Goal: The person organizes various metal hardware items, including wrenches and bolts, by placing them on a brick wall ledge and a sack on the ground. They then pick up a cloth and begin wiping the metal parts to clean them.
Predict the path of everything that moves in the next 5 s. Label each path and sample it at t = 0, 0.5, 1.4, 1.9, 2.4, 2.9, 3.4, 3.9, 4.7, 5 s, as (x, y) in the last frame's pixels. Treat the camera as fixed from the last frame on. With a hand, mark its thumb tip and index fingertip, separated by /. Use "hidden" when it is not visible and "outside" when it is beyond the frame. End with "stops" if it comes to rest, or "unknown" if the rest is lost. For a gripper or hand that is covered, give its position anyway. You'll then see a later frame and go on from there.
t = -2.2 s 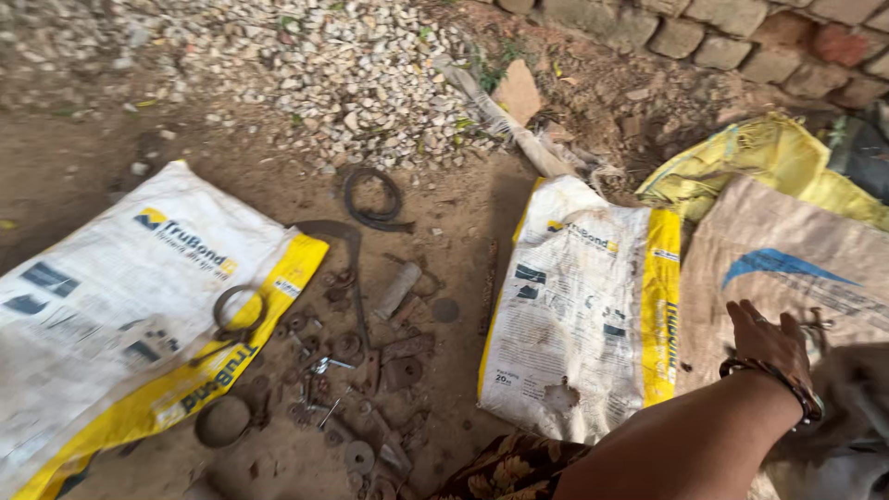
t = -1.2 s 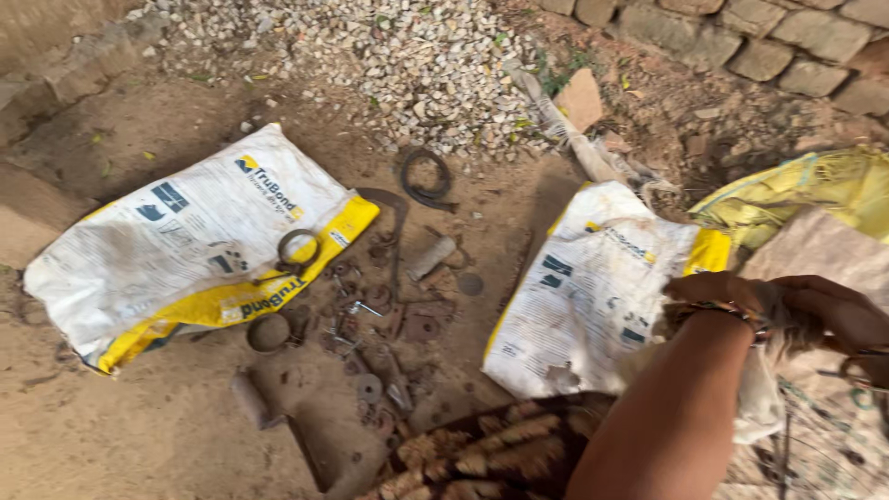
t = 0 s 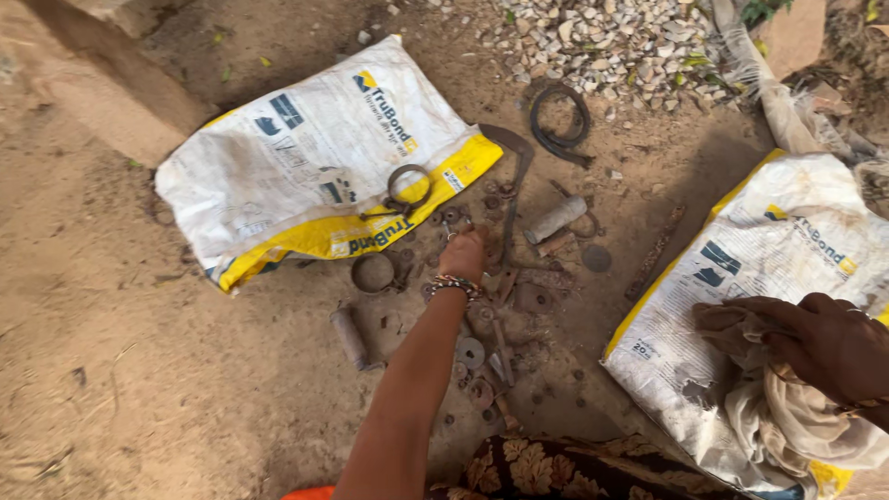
dirty beige cloth rag: (785, 396) (808, 395) outside outside outside outside outside outside outside outside
small round rusty washer: hidden (482, 232) hidden hidden hidden hidden hidden hidden outside outside
left hand: (480, 253)/(481, 242) (483, 237)/(478, 228) outside outside outside outside outside outside outside outside
right hand: (769, 341)/(747, 299) (825, 348)/(824, 310) outside outside outside outside outside outside outside outside

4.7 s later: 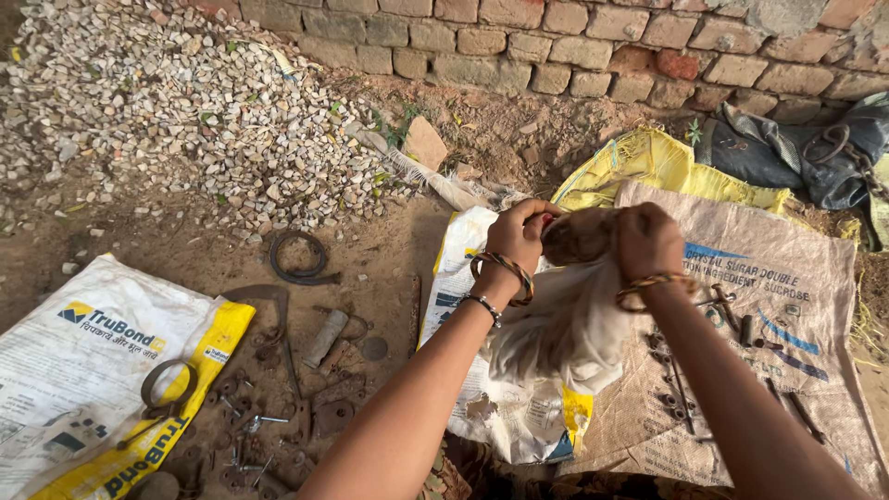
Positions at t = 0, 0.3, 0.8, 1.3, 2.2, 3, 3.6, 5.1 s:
dirty beige cloth rag: (567, 308) (585, 309) (551, 302) (575, 307) (579, 314) (603, 315) (568, 299) (584, 325)
small round rusty washer: (549, 222) (537, 221) hidden hidden hidden (557, 220) hidden (582, 217)
left hand: (540, 215)/(552, 210) (542, 218)/(542, 196) (574, 224)/(563, 200) (562, 216)/(564, 203) (558, 217)/(558, 213) (551, 216)/(549, 204) (582, 219)/(582, 222) (570, 226)/(566, 219)
right hand: (622, 215)/(620, 221) (599, 216)/(595, 208) (593, 225)/(589, 214) (588, 230)/(590, 193) (584, 227)/(580, 221) (639, 206)/(625, 210) (598, 220)/(595, 217) (603, 221)/(607, 222)

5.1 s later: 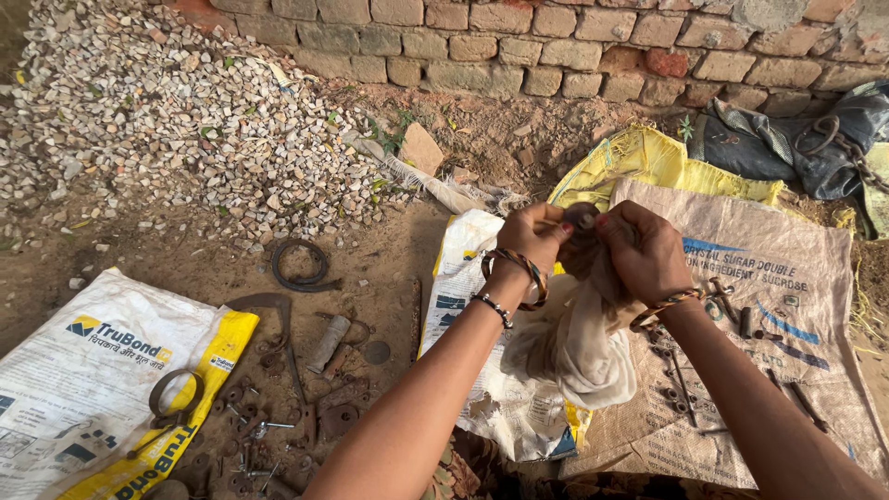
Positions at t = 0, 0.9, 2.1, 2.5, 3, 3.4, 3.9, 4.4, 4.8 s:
dirty beige cloth rag: (586, 326) (571, 315) (594, 310) (585, 321) (593, 315) (585, 311) (588, 308) (592, 397) (622, 416)
small round rusty washer: (582, 218) hidden (584, 224) (591, 224) (586, 211) (579, 214) (571, 217) (581, 266) (642, 325)
left hand: (571, 227)/(567, 221) (572, 238)/(563, 238) (581, 227)/(575, 224) (587, 230)/(579, 222) (579, 226)/(568, 216) (586, 221)/(574, 208) (577, 218)/(572, 209) (578, 251)/(579, 252) (637, 309)/(635, 314)
right hand: (603, 222)/(607, 223) (595, 241)/(594, 225) (596, 233)/(608, 221) (628, 212)/(619, 217) (621, 212)/(610, 223) (608, 224)/(609, 216) (628, 227)/(616, 228) (617, 335)/(604, 330) (636, 403)/(637, 400)

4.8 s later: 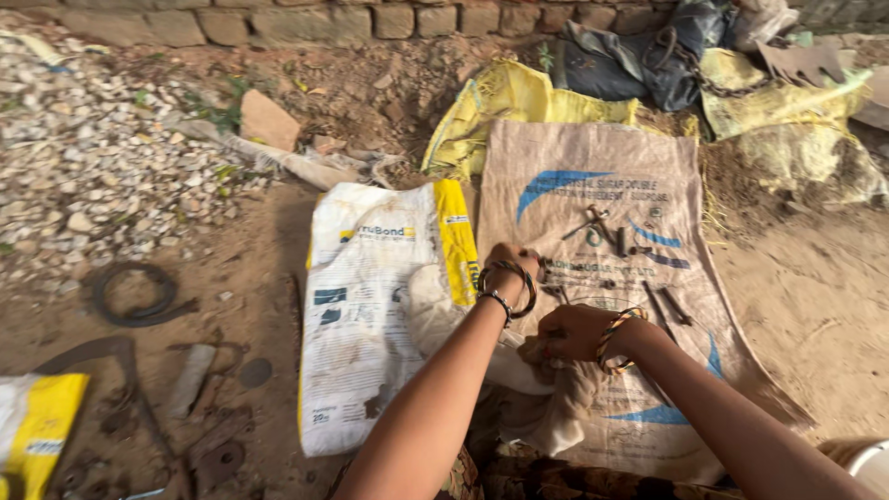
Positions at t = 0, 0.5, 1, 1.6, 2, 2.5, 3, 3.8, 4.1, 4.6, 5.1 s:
dirty beige cloth rag: (535, 368) (536, 347) (489, 322) (399, 363) (417, 335) (408, 345) (397, 362) (402, 346) (406, 346) (393, 285) (452, 265)
long rusty metal rod: hidden hidden hidden hidden outside outside outside (178, 440) (187, 421) (340, 267) (430, 218)
left hand: (532, 255)/(531, 260) (533, 260)/(537, 245) (452, 218)/(447, 211) (303, 400)/(302, 385) (214, 477)/(218, 475) outside outside (207, 419)/(203, 422) (219, 406)/(204, 408) (348, 250)/(351, 250) (425, 180)/(423, 179)
right hand: (545, 352)/(545, 347) (555, 281)/(551, 278) (460, 231)/(454, 218) (324, 351)/(306, 339) (312, 390)/(299, 381) (307, 398)/(296, 388) (314, 349)/(296, 338) (349, 291)/(333, 285) (353, 287)/(339, 277) (380, 189)/(380, 153) (483, 124)/(476, 130)

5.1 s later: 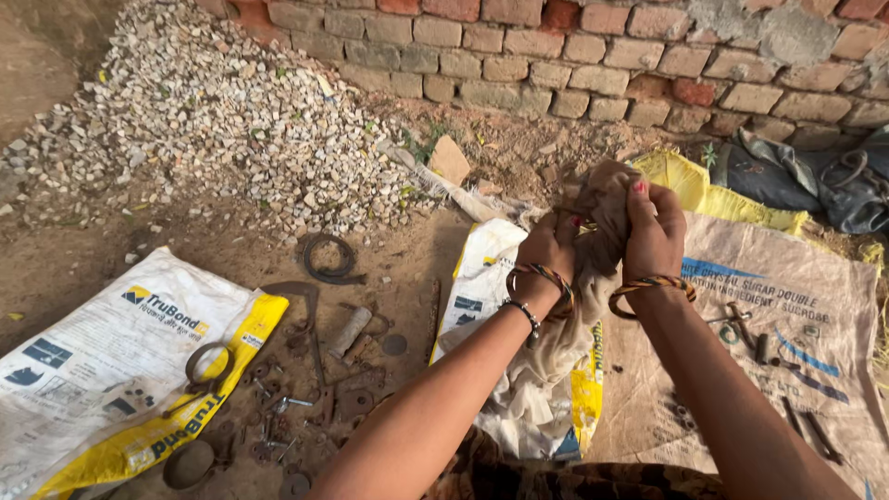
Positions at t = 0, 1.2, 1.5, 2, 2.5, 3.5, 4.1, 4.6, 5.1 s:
dirty beige cloth rag: (576, 292) (618, 251) (625, 273) (595, 314) (614, 307) (642, 269) (638, 279) (639, 286) (634, 290)
long rusty metal rod: (567, 250) (606, 299) (605, 296) (602, 293) (603, 298) (605, 307) hidden hidden (633, 246)
left hand: (573, 218)/(569, 219) (626, 209)/(638, 244) (624, 223)/(613, 229) (626, 228)/(639, 245) (642, 246)/(636, 241) (628, 249)/(638, 248) (641, 246)/(649, 242) (625, 250)/(633, 233) (627, 254)/(632, 233)
right hand: (637, 185)/(629, 189) (665, 189)/(637, 202) (643, 202)/(627, 213) (651, 202)/(634, 211) (653, 207)/(661, 222) (716, 205)/(704, 227) (666, 205)/(661, 195) (692, 198)/(676, 207) (703, 202)/(682, 206)

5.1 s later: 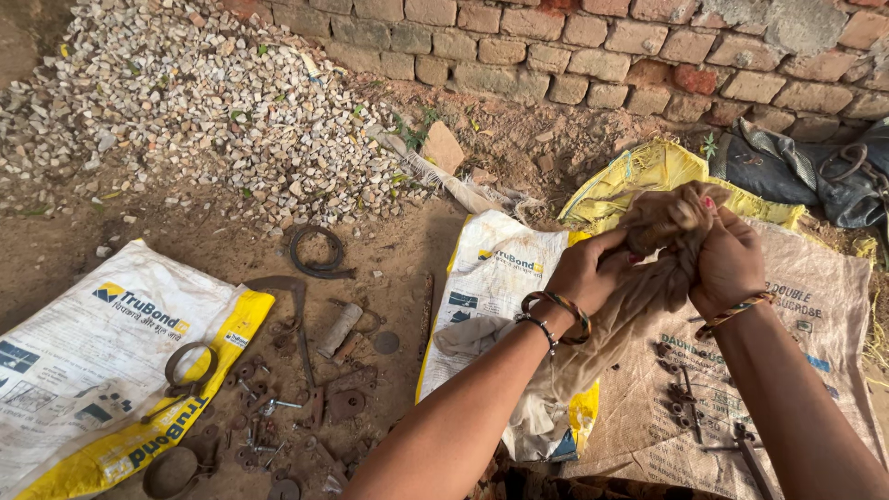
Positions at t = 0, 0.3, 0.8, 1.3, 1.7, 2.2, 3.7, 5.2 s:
dirty beige cloth rag: (632, 294) (622, 321) (587, 354) (568, 348) (563, 350) (565, 344) (586, 354) (544, 349)
long rusty metal rod: (632, 247) (617, 230) (581, 236) (583, 248) (575, 244) (581, 255) (656, 322) (536, 239)
left hand: (626, 256)/(631, 234) (630, 237)/(623, 225) (606, 213)/(591, 224) (585, 236)/(569, 232) (586, 219)/(564, 228) (585, 228)/(562, 229) (622, 232)/(613, 232) (493, 175)/(508, 197)
right hand: (707, 203)/(685, 207) (664, 224)/(649, 221) (598, 258)/(601, 249) (591, 268)/(583, 256) (601, 280)/(589, 253) (612, 265)/(614, 244) (614, 268)/(603, 261) (550, 269)/(553, 252)

